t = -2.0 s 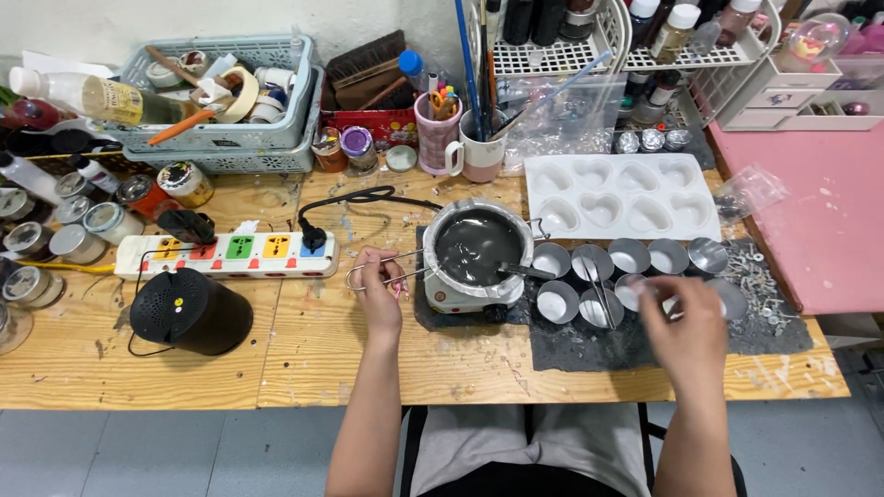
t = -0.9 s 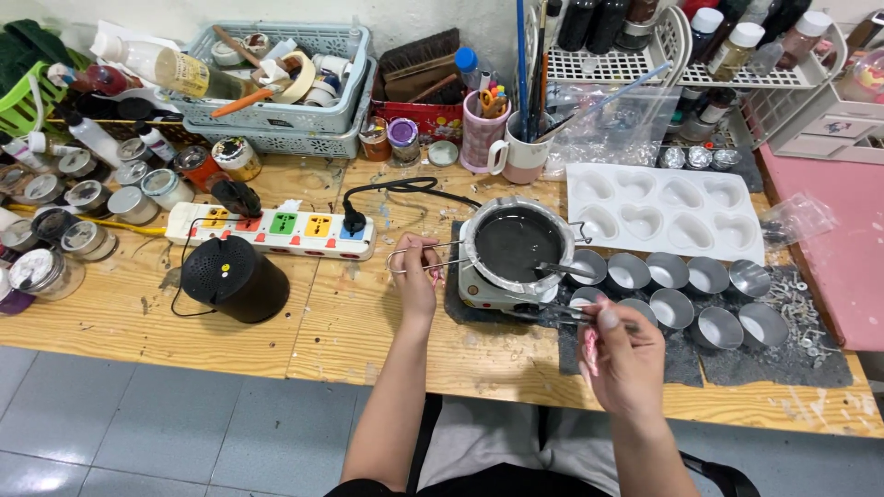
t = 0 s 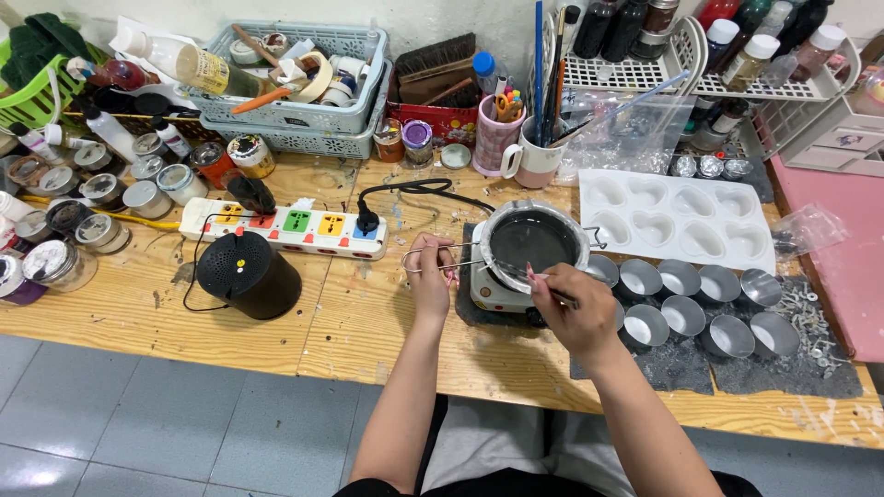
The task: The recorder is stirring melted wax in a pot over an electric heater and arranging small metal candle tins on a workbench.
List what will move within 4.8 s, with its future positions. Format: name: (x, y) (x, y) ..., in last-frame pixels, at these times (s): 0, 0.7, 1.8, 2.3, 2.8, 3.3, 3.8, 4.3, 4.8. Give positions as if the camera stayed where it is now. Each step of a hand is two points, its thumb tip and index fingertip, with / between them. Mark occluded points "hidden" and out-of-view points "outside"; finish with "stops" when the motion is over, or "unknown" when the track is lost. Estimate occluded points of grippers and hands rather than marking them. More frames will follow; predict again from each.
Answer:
metal tweezers: (550, 291) (715, 313) (883, 361) (697, 305) (680, 296) stops
metal spoon: (580, 275) (580, 275) (580, 275) (580, 275) (568, 268) (567, 245) (579, 247) (568, 274) (576, 262)
right hand: (534, 278)/(549, 280) (713, 301)/(725, 306) (864, 344)/(872, 337) (683, 307)/(696, 297) (585, 278)/(583, 261) (577, 242)/(569, 229) (614, 264)/(599, 247) (616, 263)/(595, 269) (633, 256)/(615, 257)

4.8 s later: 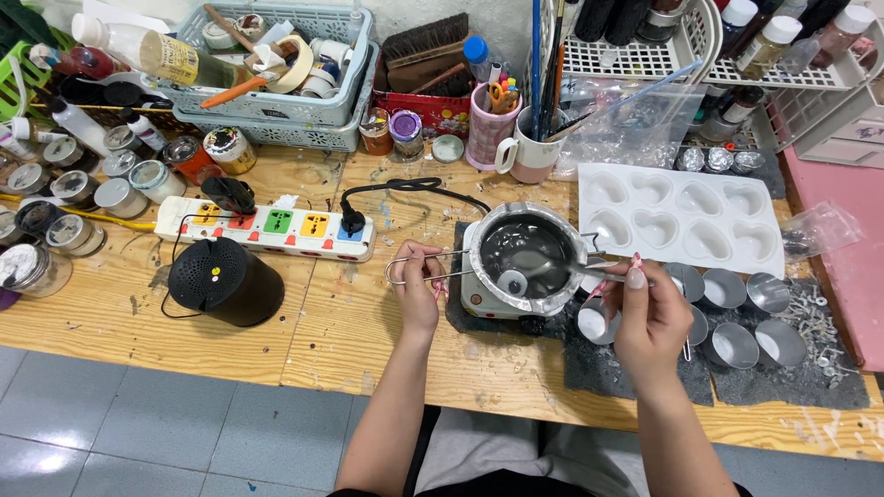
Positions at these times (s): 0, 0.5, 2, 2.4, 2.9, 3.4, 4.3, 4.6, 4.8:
metal spoon: (573, 272) (567, 254) (556, 273) (584, 249) (568, 268) (578, 252) (578, 257) (573, 274) (569, 274)
right hand: (635, 271)/(615, 270) (591, 256)/(579, 250) (635, 266)/(609, 268) (621, 262)/(613, 257) (618, 260)/(594, 259) (598, 261)/(594, 251) (605, 267)/(594, 264) (619, 262)/(598, 269) (635, 260)/(609, 265)

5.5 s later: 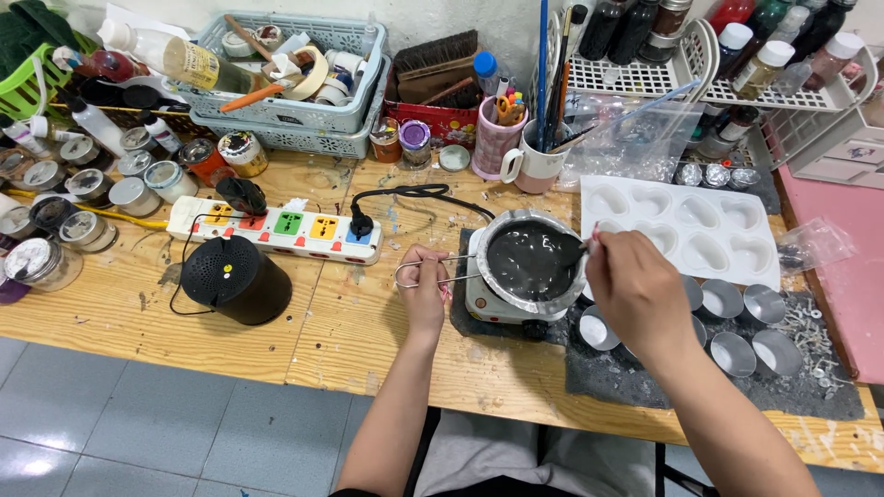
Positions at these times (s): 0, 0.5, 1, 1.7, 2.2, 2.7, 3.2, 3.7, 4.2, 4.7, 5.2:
metal spoon: (579, 253) (531, 241) (545, 250) (589, 239) (588, 291) (631, 283) (640, 296) (609, 315) (663, 304) (666, 333) (623, 317)
right hand: (593, 248)/(599, 240) (538, 218)/(542, 210) (575, 254)/(563, 246) (639, 251)/(626, 245) (619, 319)/(622, 305) (693, 308)/(683, 307) (691, 341)/(691, 330) (661, 371)/(661, 356) (717, 339)/(723, 333) (733, 347)/(730, 352) (661, 370)/(667, 369)

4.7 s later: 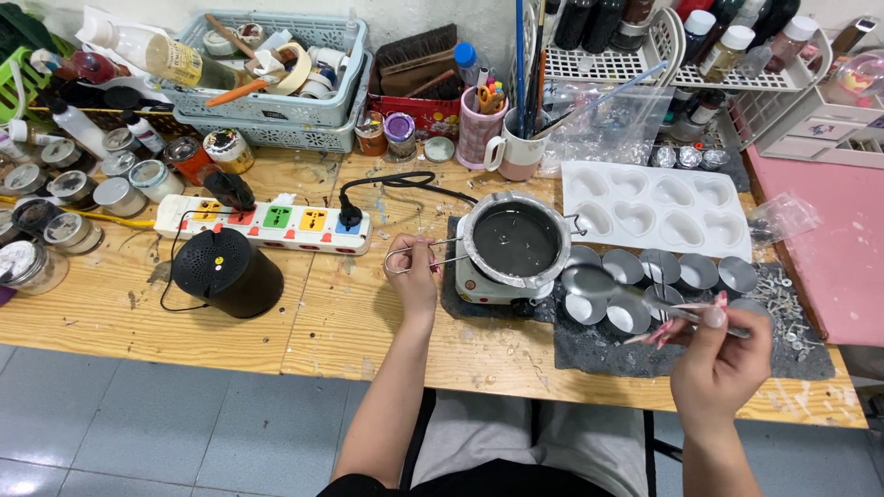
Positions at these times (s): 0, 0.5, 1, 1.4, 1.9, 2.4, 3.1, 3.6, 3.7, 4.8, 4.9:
metal spoon: (645, 302) (604, 288) (602, 287) (615, 263) (564, 237) (568, 211) (550, 249) (556, 237) (552, 232) (569, 258) (562, 261)
right hand: (706, 311)/(704, 316) (640, 335)/(646, 333) (644, 333)/(652, 327) (673, 281)/(669, 283) (581, 221)/(570, 232) (616, 201)/(610, 202) (603, 222)/(584, 235) (570, 222)/(565, 216) (575, 217)/(565, 221) (593, 241)/(583, 252) (600, 241)/(585, 250)

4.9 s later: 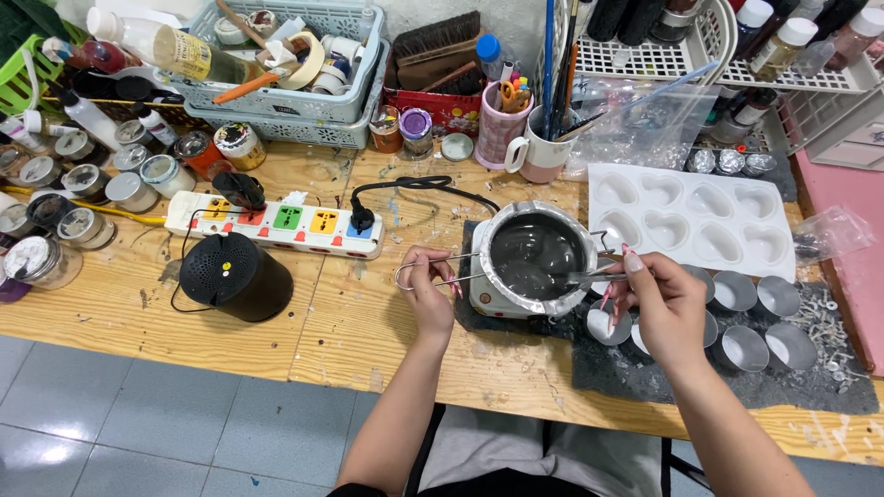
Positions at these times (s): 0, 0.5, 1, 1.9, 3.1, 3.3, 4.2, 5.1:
right hand: (630, 263)/(612, 271) (656, 253)/(631, 262) (597, 277)/(588, 266) (608, 275)/(598, 267) (561, 343)/(565, 327) (561, 342)/(566, 329) (556, 340)/(559, 336) (635, 254)/(678, 257)

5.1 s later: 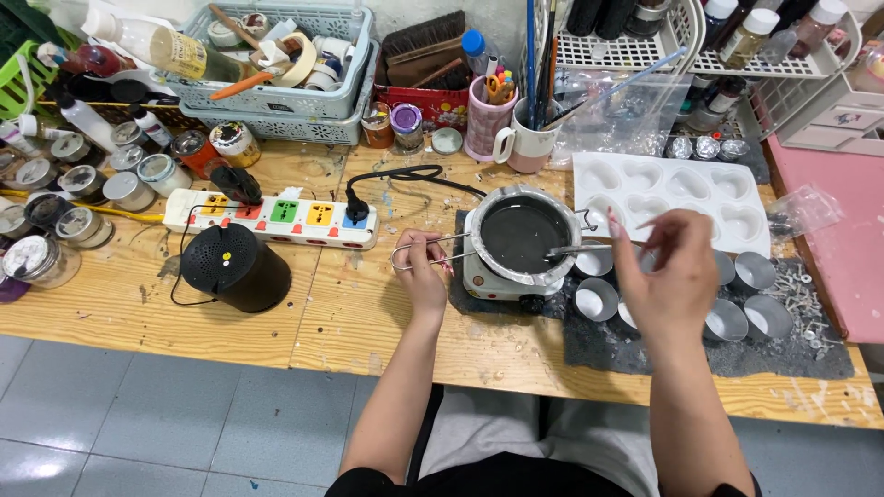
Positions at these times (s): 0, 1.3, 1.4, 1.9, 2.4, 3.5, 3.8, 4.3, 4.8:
metal spoon: (577, 248) (565, 237) (561, 247) (563, 239) (554, 201) (581, 249) (585, 231) (526, 206) (526, 199)
right hand: (616, 223)/(655, 224) (573, 231)/(569, 219) (576, 235)/(569, 226) (574, 247)/(564, 234) (599, 212)/(576, 200) (610, 264)/(617, 264) (605, 247)/(609, 232) (540, 196)/(547, 197) (537, 192)/(530, 167)

